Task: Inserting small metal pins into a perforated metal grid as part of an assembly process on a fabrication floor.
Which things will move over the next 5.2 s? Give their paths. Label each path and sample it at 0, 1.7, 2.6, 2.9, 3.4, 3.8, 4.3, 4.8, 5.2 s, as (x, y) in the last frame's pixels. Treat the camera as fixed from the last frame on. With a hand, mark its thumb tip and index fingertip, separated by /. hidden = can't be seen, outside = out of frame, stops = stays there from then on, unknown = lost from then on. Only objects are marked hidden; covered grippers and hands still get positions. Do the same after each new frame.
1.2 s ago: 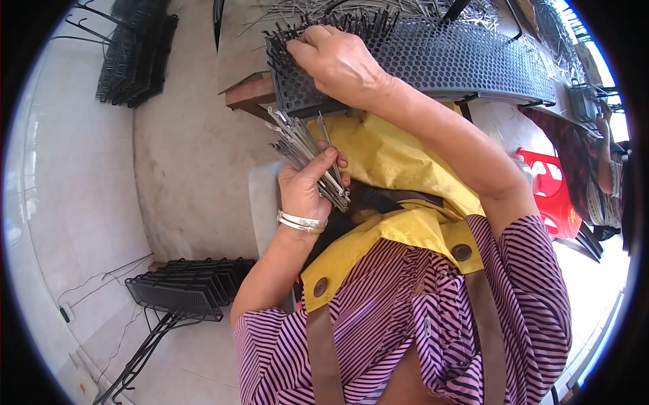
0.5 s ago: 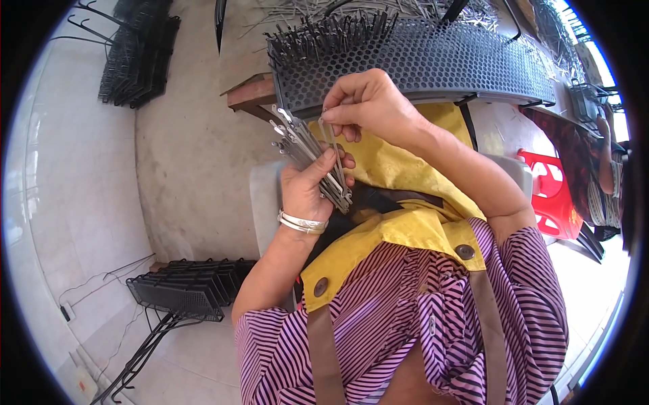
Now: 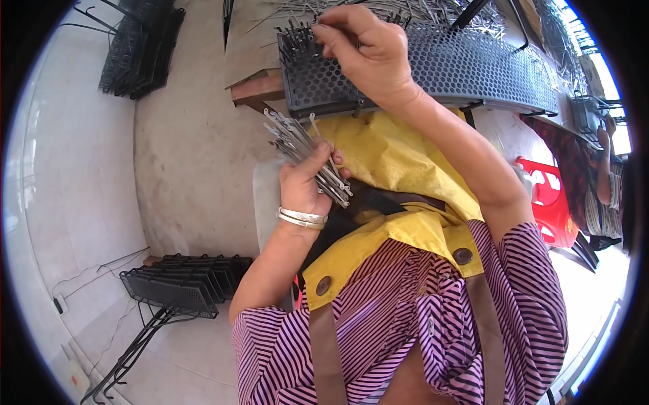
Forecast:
bundle of metal pins: (308, 157) (309, 156) (315, 156) (312, 157) (312, 158) (315, 155) stops
thin metal pin: (316, 130) (326, 139) (305, 37) hidden hidden hidden hidden hidden hidden
thin metal pin: hidden hidden hidden (327, 130) (324, 128) (343, 124) (303, 54) hidden hidden
left hand: (323, 145)/(324, 144) (328, 147)/(325, 143) (329, 145)/(333, 143) (334, 148)/(331, 144) (332, 149)/(325, 149) (335, 146)/(335, 148) (332, 146)/(333, 141) (341, 150)/(339, 145) (341, 149)/(338, 144)
right hand: (322, 24)/(328, 20) (314, 111)/(316, 99) (321, 35)/(324, 29) (309, 51)/(306, 46) (296, 65)/(300, 55) (337, 93)/(337, 93) (318, 49)/(315, 43) (313, 73)/(293, 50) (324, 76)/(301, 52)

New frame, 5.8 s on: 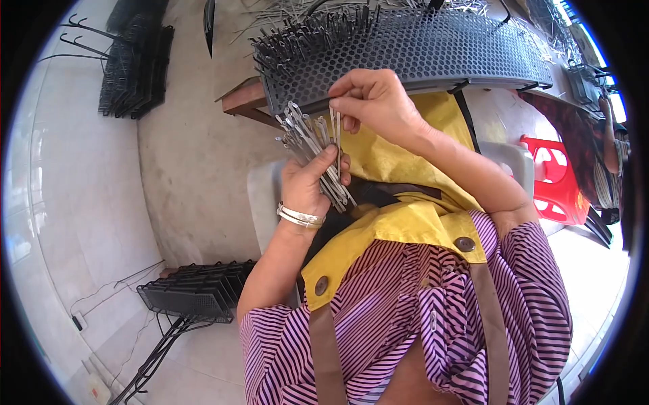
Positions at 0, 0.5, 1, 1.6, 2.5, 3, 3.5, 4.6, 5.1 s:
bundle of metal pins: (315, 157) (309, 158) (314, 158) (316, 158) (322, 162) (328, 165) (326, 165) (322, 165) (319, 162)
thin metal pin: (336, 132) (338, 121) (322, 55) hidden hidden hidden hidden hidden hidden
small bunch of metal pins: hidden hidden hidden hidden hidden hidden hidden (372, 59) (346, 41)
left hand: (333, 148)/(334, 139) (323, 146)/(326, 145) (328, 148)/(332, 148) (329, 147)/(335, 149) (341, 155)/(341, 150) (351, 159)/(350, 157) (349, 156)/(349, 156) (336, 152)/(338, 153) (335, 150)/(335, 152)
right hand: (333, 105)/(332, 104) (353, 72)/(350, 77) (344, 15)/(341, 13) (305, 44)/(306, 42) (315, 65)/(316, 52) (307, 50)/(302, 46) (316, 69)/(314, 56) (399, 24)/(393, 25) (372, 8)/(368, 8)

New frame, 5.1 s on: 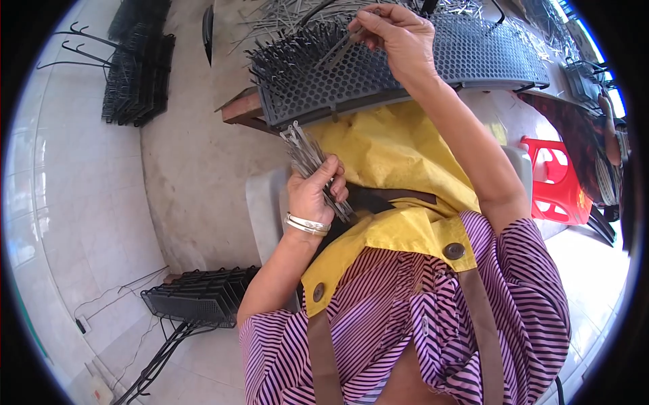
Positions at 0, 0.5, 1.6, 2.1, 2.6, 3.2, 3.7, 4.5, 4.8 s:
small bunch of metal pins: (340, 50) (327, 52) hidden hidden hidden hidden hidden hidden hidden
right hand: (364, 15)/(360, 16) (341, 20)/(341, 16) (305, 40)/(308, 36) (300, 42)/(307, 36) (303, 54)/(301, 51) (312, 61)/(308, 54) (328, 53)/(324, 44) (319, 48)/(325, 48) (313, 37)/(316, 34)

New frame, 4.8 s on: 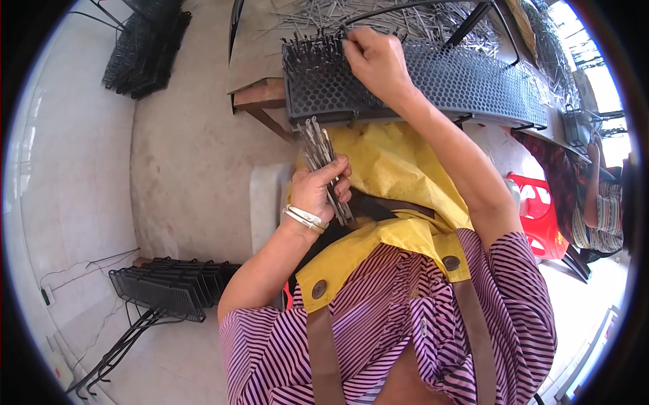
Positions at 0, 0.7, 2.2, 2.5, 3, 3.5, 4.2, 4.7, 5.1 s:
bundle of metal pins: (326, 170) (340, 178) (328, 157) (327, 157) (324, 157) (317, 162) (315, 162) stops
thin metal pin: hidden hidden hidden hidden hidden (329, 136) (349, 142) hidden hidden
left hand: (343, 158)/(343, 163) (354, 170)/(358, 172) (343, 153)/(350, 153) (343, 155)/(347, 155) (338, 154)/(342, 153) (338, 158)/(337, 155) (333, 156)/(337, 153) (330, 155)/(330, 155) (330, 153)/(328, 151)
right hand: (346, 43)/(349, 41) (351, 68)/(360, 70) (368, 51)/(370, 51) (345, 111)/(354, 105) (386, 56)/(386, 58) (349, 51)/(351, 51) (347, 111)/(348, 113) (333, 58)/(330, 54) (323, 87)/(329, 77)

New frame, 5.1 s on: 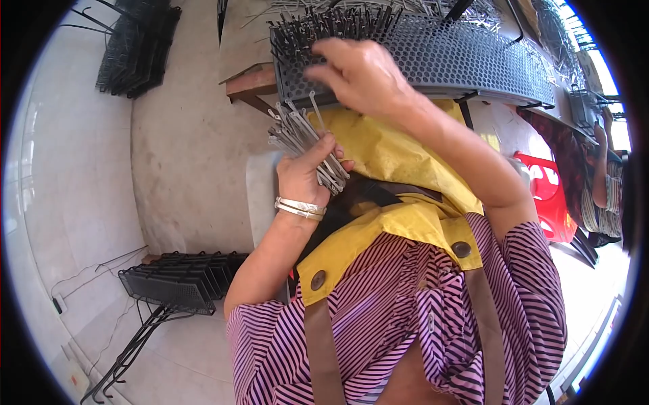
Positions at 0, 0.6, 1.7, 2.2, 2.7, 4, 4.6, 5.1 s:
bundle of metal pins: (309, 147) (301, 149) (311, 147) (313, 153) (305, 151) (307, 151) (302, 148) (292, 139)
thin metal pin: (318, 114) (292, 39) hidden hidden hidden hidden hidden hidden
thin metal pin: hidden hidden hidden (334, 130) (321, 51) hidden hidden hidden
thin metal pin: hidden hidden hidden hidden hidden hidden (313, 122) (300, 111)
left hand: (328, 137)/(327, 135) (315, 142)/(316, 131) (323, 143)/(326, 133) (332, 148)/(332, 140) (319, 144)/(316, 138) (319, 143)/(322, 139) (320, 142)/(319, 136) (309, 133)/(307, 125)
right hand: (316, 69)/(322, 58) (304, 26)/(310, 21) (316, 116)/(316, 109) (330, 106)/(330, 105) (339, 21)/(341, 13) (335, 19)/(342, 12) (311, 63)/(308, 58) (303, 76)/(305, 64)

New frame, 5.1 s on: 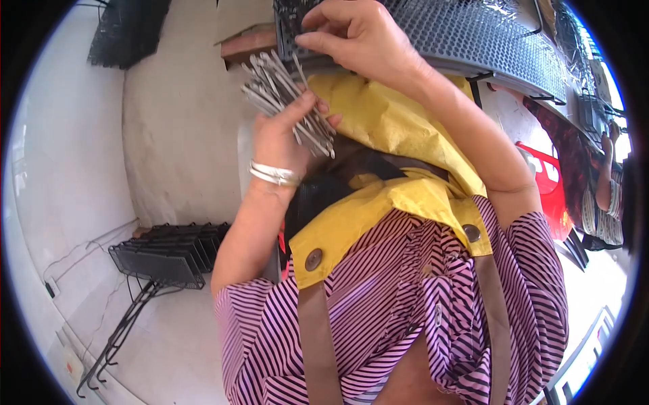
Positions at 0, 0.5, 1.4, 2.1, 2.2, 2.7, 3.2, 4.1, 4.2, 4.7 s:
bundle of metal pins: (290, 103) (294, 105) (328, 120) (320, 101) (321, 102) (310, 104) (305, 105) stops
thin metal pin: (301, 74) (337, 92) (344, 11) hidden hidden hidden hidden hidden hidden hidden
thin metal pin: hidden hidden hidden (332, 81) (338, 84) (349, 1) hidden hidden hidden hidden
thin metal pin: hidden hidden hidden hidden hidden hidden hidden (322, 77) (323, 77) (337, 16)
left hand: (310, 97)/(308, 89) (314, 94)/(317, 88) (346, 118)/(356, 123) (338, 99)/(346, 102) (340, 100)/(348, 103) (324, 101)/(332, 95) (329, 101)/(329, 95) (330, 100)/(330, 92) (329, 100)/(327, 92) (315, 95)/(316, 91)
right hand: (307, 36)/(310, 24) (342, 43)/(342, 46) outside (334, 47)/(336, 42) (337, 57)/(337, 61) outside (313, 16)/(303, 7) (336, 17)/(324, 4) (335, 29)/(324, 14) outside

